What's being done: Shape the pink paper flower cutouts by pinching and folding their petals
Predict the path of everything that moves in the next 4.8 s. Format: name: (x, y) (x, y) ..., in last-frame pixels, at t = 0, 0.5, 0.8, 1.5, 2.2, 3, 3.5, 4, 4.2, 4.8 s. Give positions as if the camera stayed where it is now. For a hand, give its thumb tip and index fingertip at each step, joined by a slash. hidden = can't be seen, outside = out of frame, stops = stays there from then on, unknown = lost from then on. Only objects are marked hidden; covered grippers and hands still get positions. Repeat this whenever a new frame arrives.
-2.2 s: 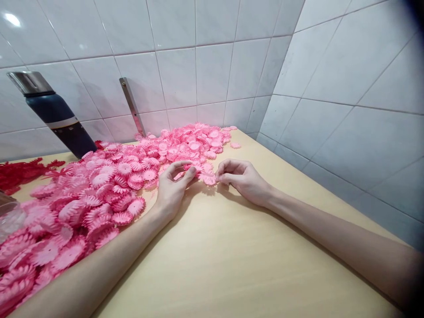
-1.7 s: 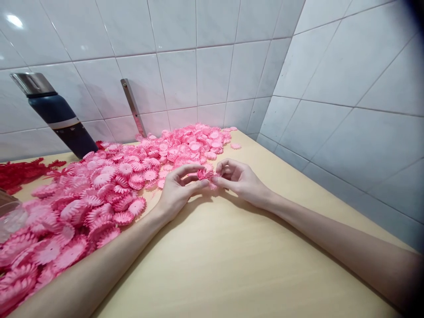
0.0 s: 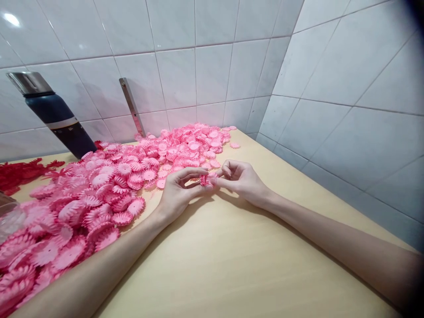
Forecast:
pink paper flower cutout: hidden hidden hidden hidden (174, 174) (217, 193) (202, 177) (202, 173) (210, 172) (209, 177)
left hand: (214, 188)/(210, 176) (197, 170)/(189, 164) (197, 170)/(190, 165) (193, 171)/(188, 165) (176, 168)/(173, 165) (217, 190)/(217, 186) (201, 173)/(198, 168) (201, 171)/(198, 164) (205, 171)/(206, 163) (213, 186)/(210, 169)
right hand: (211, 181)/(233, 178) (212, 179)/(232, 176) (210, 182)/(222, 180) (210, 183)/(206, 181) (213, 183)/(211, 183) (212, 176)/(219, 171) (218, 166)/(223, 167) (215, 174)/(215, 171) stops

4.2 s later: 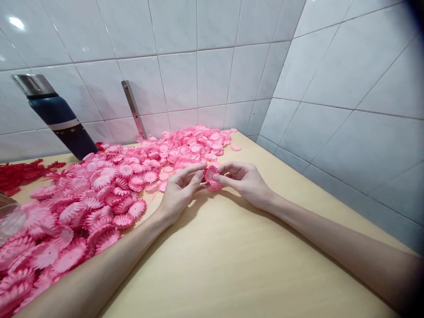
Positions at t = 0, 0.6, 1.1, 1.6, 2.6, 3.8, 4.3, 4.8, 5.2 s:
pink paper flower cutout: (211, 175) (211, 180) (209, 178) (213, 182) (210, 186) (208, 182) (208, 183) (205, 186) (205, 185)
left hand: (206, 174)/(208, 166) (215, 188)/(211, 171) (214, 186)/(209, 176) (215, 193)/(212, 177) (212, 187)/(209, 178) (214, 187)/(209, 175) (209, 185)/(207, 174) (200, 188)/(203, 175) (201, 185)/(201, 179)
right hand: (215, 179)/(215, 175) (217, 180)/(214, 175) (219, 180)/(224, 173) (217, 182)/(217, 182) (213, 186)/(226, 180) (215, 177)/(215, 178) (214, 180)/(216, 183) (213, 185)/(213, 187) (212, 184)/(219, 180)

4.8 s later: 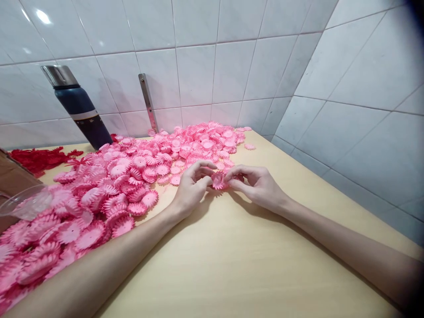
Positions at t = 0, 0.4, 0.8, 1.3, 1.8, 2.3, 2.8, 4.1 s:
pink paper flower cutout: (219, 181) (219, 180) (229, 183) (226, 181) (222, 183) stops
small stack of pink flower cutouts: hidden hidden hidden hidden hidden (210, 170) (220, 170) (222, 173)
left hand: (213, 182)/(217, 170) (214, 180)/(215, 173) (228, 181)/(228, 181) (227, 177)/(224, 183) (219, 170)/(216, 177) (210, 165)/(209, 171) (217, 166)/(225, 181) (223, 175)/(215, 175)
right hand: (227, 181)/(225, 183) (225, 180)/(233, 176) (226, 177)/(241, 174) (230, 174)/(231, 170) (236, 171)/(239, 165) (245, 166)/(247, 164) (224, 177)/(230, 173) (235, 174)/(230, 173)

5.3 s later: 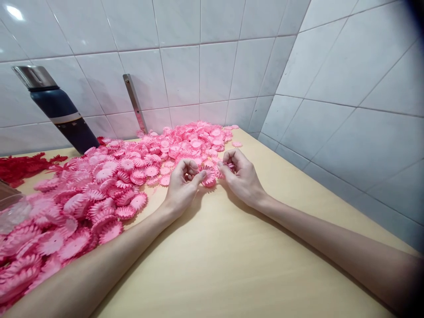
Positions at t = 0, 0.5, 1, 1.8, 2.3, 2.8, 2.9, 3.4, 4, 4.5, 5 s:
small stack of pink flower cutouts: (204, 170) (203, 170) (193, 168) (195, 169) (195, 169) (195, 169) (195, 169) (196, 169) (203, 170) (210, 175) (209, 176)
left hand: (207, 171)/(196, 171) (206, 170)/(195, 171) (195, 167)/(187, 165) (200, 168)/(193, 164) (200, 168)/(193, 165) (200, 168)/(193, 165) (200, 168)/(193, 165) (201, 168)/(194, 165) (207, 172)/(200, 164) (210, 175)/(208, 164) (209, 171)/(206, 166)
right hand: (220, 165)/(224, 165) (217, 164)/(223, 164) (228, 156)/(231, 155) (222, 157)/(234, 167) (222, 162)/(225, 148) (222, 163)/(226, 143) (223, 161)/(225, 147) (217, 166)/(222, 139) (216, 170)/(213, 162) (214, 176)/(208, 172) (214, 177)/(210, 179)

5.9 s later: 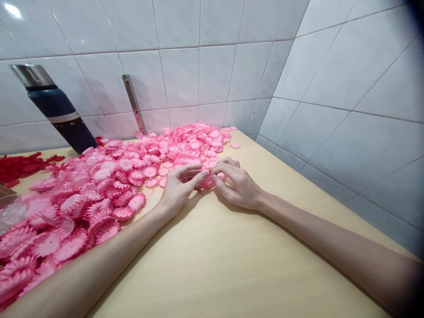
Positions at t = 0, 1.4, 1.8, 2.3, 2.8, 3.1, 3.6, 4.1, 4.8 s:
left hand: (208, 173)/(205, 169) (207, 174)/(200, 167) (210, 179)/(211, 177) (208, 178)/(211, 177) (210, 179)/(208, 177) (209, 176)/(206, 174) (207, 173)/(205, 171) (203, 169)/(200, 169) (213, 180)/(211, 169)
right hand: (214, 179)/(212, 182) (219, 167)/(219, 173) (210, 180)/(214, 181) (214, 178)/(220, 174) (212, 182)/(216, 178) (220, 162)/(228, 163) (226, 161)/(228, 163) (225, 154)/(232, 157) (214, 175)/(213, 178)

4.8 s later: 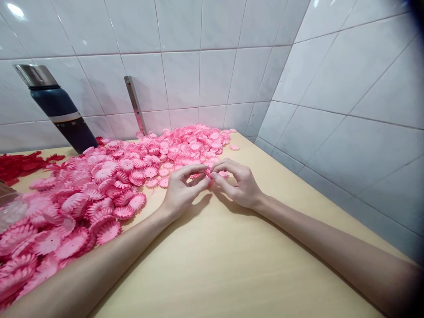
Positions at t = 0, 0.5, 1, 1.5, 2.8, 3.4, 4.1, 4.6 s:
left hand: (214, 180)/(211, 170) (216, 186)/(210, 171) (217, 187)/(210, 171) (207, 177)/(202, 172) (209, 173)/(205, 168) (212, 175)/(206, 171) (211, 175)/(210, 170) (211, 176)/(211, 171)
right hand: (215, 176)/(213, 178) (217, 168)/(216, 173) (213, 173)/(212, 175) (215, 170)/(215, 173) (219, 159)/(222, 168) (213, 165)/(224, 160) (214, 160)/(228, 162) (218, 156)/(230, 162)

